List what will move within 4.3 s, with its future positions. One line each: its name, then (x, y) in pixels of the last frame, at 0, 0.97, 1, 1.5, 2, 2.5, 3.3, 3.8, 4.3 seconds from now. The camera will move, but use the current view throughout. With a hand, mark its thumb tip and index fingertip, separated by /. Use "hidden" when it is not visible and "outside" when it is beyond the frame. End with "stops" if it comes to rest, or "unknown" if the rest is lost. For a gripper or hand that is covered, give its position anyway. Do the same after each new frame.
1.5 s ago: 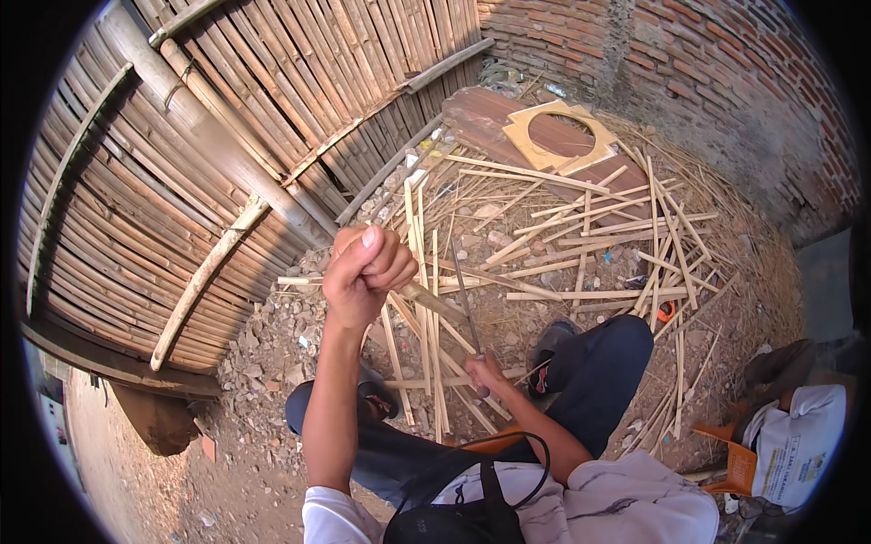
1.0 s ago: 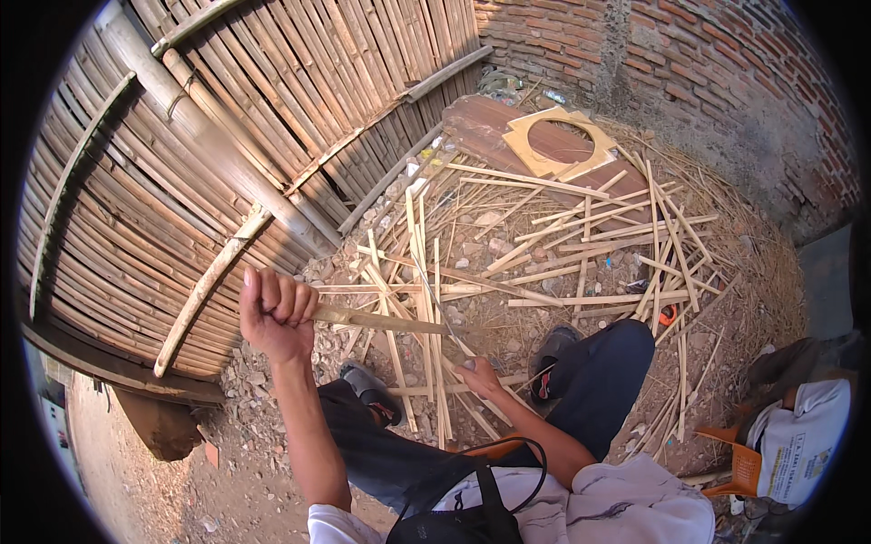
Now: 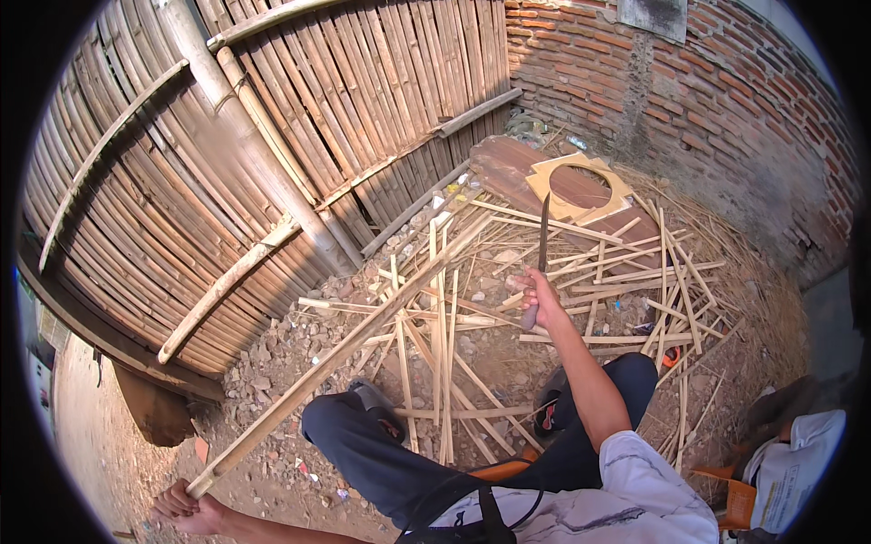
machete with grey handle: (542, 261) (587, 209) (587, 208) (576, 171) (397, 302) (436, 245) (443, 240) (441, 245) (525, 193)
long bamboo strip: (347, 345) (442, 325) (441, 327) (450, 312) (465, 298) (469, 305) (466, 300) (455, 320) (467, 341)
left hand: (147, 507)/(177, 518) (405, 396)/(370, 349) (402, 394)/(372, 355) (407, 395)/(404, 398) (445, 365)/(447, 374) (452, 375)/(438, 383) (442, 379)/(440, 386) (430, 398)/(430, 406) (424, 427)/(423, 434)
right hand: (527, 269)/(517, 280) (566, 222)/(561, 236) (567, 221)/(561, 235) (578, 224)/(564, 245) (468, 339)/(492, 323) (491, 303)/(507, 293) (498, 293)/(513, 287) (500, 291)/(514, 281) (541, 243)/(552, 263)

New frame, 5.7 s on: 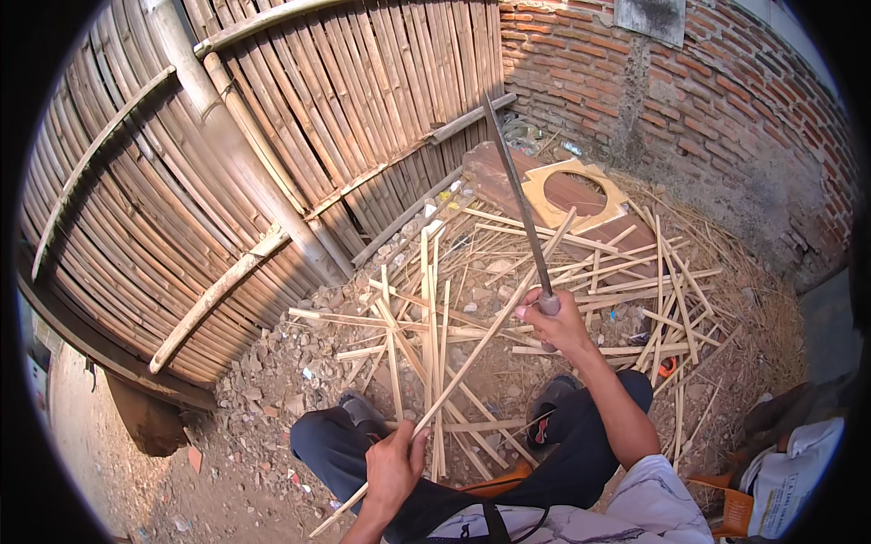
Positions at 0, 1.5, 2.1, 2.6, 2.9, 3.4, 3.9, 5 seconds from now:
machete with grey handle: (527, 224) (381, 353) (420, 290) (454, 254) (402, 325) (398, 330) (393, 341) (516, 224)
long bamboo strip: (464, 369) (456, 332) (455, 337) (450, 353) (458, 352) (448, 359) (442, 378) (418, 381)
left hand: (426, 432)/(411, 441) (430, 407)/(424, 417) (428, 409)/(427, 431) (423, 424)/(420, 446) (426, 419)/(425, 442) (416, 426)/(416, 451) (404, 445)/(401, 470) (361, 466)/(357, 487)
right hand: (519, 312)/(525, 313) (458, 379)/(482, 360) (485, 337)/(498, 325) (498, 311)/(512, 305) (480, 348)/(493, 331) (474, 357)/(487, 337) (477, 355)/(487, 335) (548, 254)/(574, 271)

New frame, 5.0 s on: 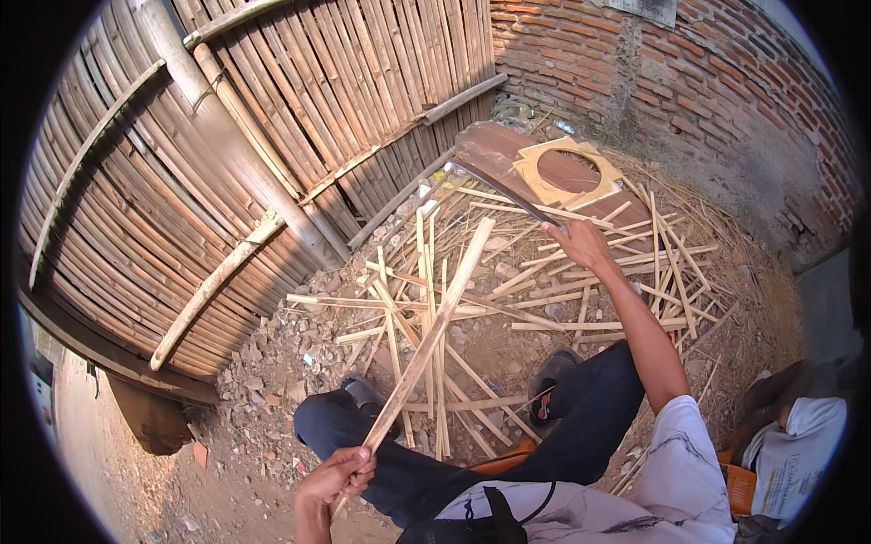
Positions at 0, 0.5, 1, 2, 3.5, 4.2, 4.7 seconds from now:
machete with grey handle: (514, 199) (574, 187) (591, 170) (527, 180) (491, 289) (482, 292) (464, 308)
long bamboo strip: (422, 356) (282, 178) (422, 193) (492, 278) (487, 275) (470, 275) (455, 286)
left hand: (367, 445)/(363, 468) (252, 314)/(264, 338) (459, 297)/(468, 301) (487, 227)/(497, 174) (478, 224)/(484, 202) (455, 220)/(453, 207) (434, 216)/(456, 210)
right hand: (548, 227)/(573, 245) (570, 224)/(565, 239) (554, 213)/(531, 202) (500, 251)/(494, 252) (502, 322)/(488, 358) (471, 359)/(483, 366) (460, 362)/(472, 367)

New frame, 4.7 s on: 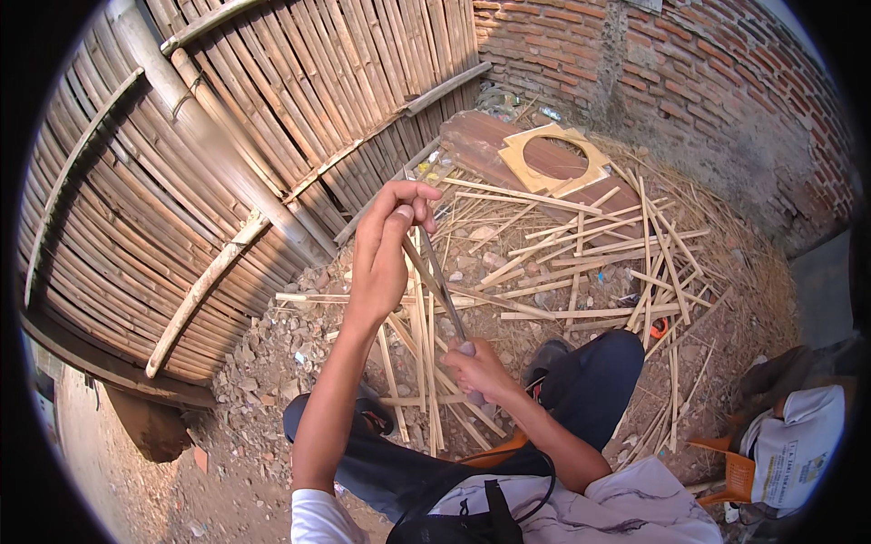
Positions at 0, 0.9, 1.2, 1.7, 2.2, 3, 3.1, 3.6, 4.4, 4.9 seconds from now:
machete with grey handle: (448, 302) (472, 326) (481, 341) (478, 331) (490, 336) (470, 333) (477, 352) (444, 282) (463, 315) (467, 319)
long bamboo strip: (430, 283) (438, 295) (438, 295) (446, 296) (409, 286) (418, 285) (421, 283) (420, 277) (431, 288) (433, 285)
left hand: (404, 211)/(428, 204) (373, 190)/(384, 252) (366, 187)/(378, 245) (376, 185)/(383, 243) (324, 174)/(336, 232) (344, 179)/(358, 231) (345, 177)/(357, 229) (363, 172)/(373, 229) (399, 185)/(432, 192) (416, 209)/(444, 219)
right hand: (446, 357)/(458, 362) (469, 375)/(478, 377) (471, 384)/(482, 386) (472, 381)/(480, 381) (478, 379)/(483, 383) (464, 381)/(472, 385) (469, 389)/(477, 392) (445, 348)/(458, 350) (459, 359)/(468, 362) (466, 361)/(477, 362)

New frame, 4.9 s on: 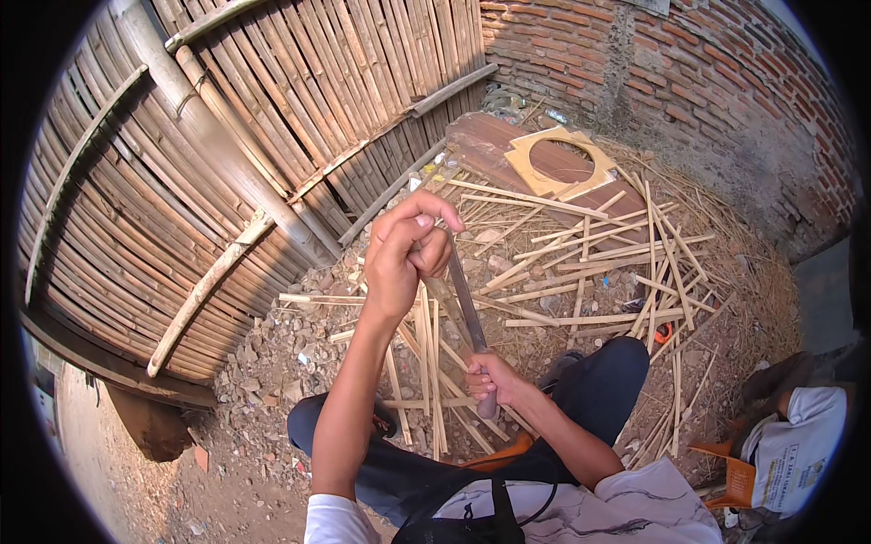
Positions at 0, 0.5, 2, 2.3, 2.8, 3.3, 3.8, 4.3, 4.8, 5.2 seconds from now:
machete with grey handle: (471, 324) (482, 330) (480, 324) (535, 261) (506, 272) (471, 319) (466, 328) (472, 345) (483, 355) (483, 351)
left hand: (424, 216)/(452, 226) (417, 218)/(426, 234) (389, 223)/(388, 241) (386, 222)/(388, 238) (418, 226)/(423, 245) (411, 213)/(418, 231) (411, 223)/(415, 241) (387, 215)/(393, 230) (381, 216)/(385, 232) (381, 224)/(385, 241)
right hand: (469, 366)/(480, 367) (486, 383)/(496, 384) (476, 382)/(488, 382) (493, 349)/(507, 353) (486, 360)/(498, 361) (471, 387)/(479, 389) (463, 366)/(470, 369) (470, 377)/(474, 378) (475, 380)/(479, 381) (477, 381)/(484, 383)

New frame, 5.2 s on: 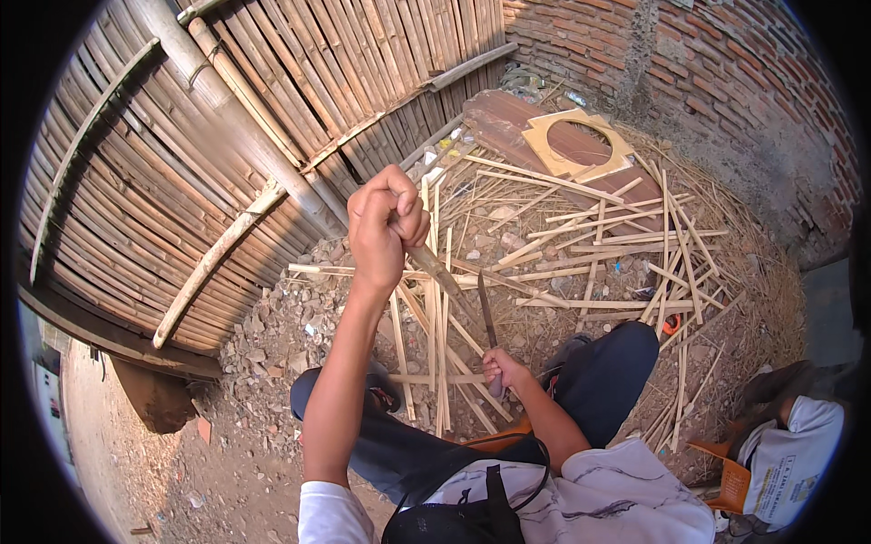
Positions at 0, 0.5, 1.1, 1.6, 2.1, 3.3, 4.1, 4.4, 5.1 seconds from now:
machete with grey handle: (490, 330) (479, 342) (485, 345) (492, 357) (430, 304) (573, 153) (618, 164) (625, 161) (377, 259)
long bamboo strip: (441, 276) (435, 278) (410, 281) (401, 287) (348, 310) (388, 285) (495, 289) (490, 281) (447, 251)
left hand: (394, 192)/(398, 209) (385, 197)/(390, 216) (345, 212)/(348, 229) (322, 219)/(327, 235) (205, 272)/(215, 291) (198, 424)/(204, 429) (430, 376)/(418, 331) (412, 358)/(417, 387) (425, 336)/(411, 349)
right hand: (483, 360)/(489, 363) (478, 363)/(479, 365) (477, 367)/(479, 370) (486, 379)/(491, 381) (458, 353)/(463, 355) (546, 155)/(528, 161) (601, 174)/(584, 176) (601, 165)/(577, 169) (460, 299)/(479, 276)

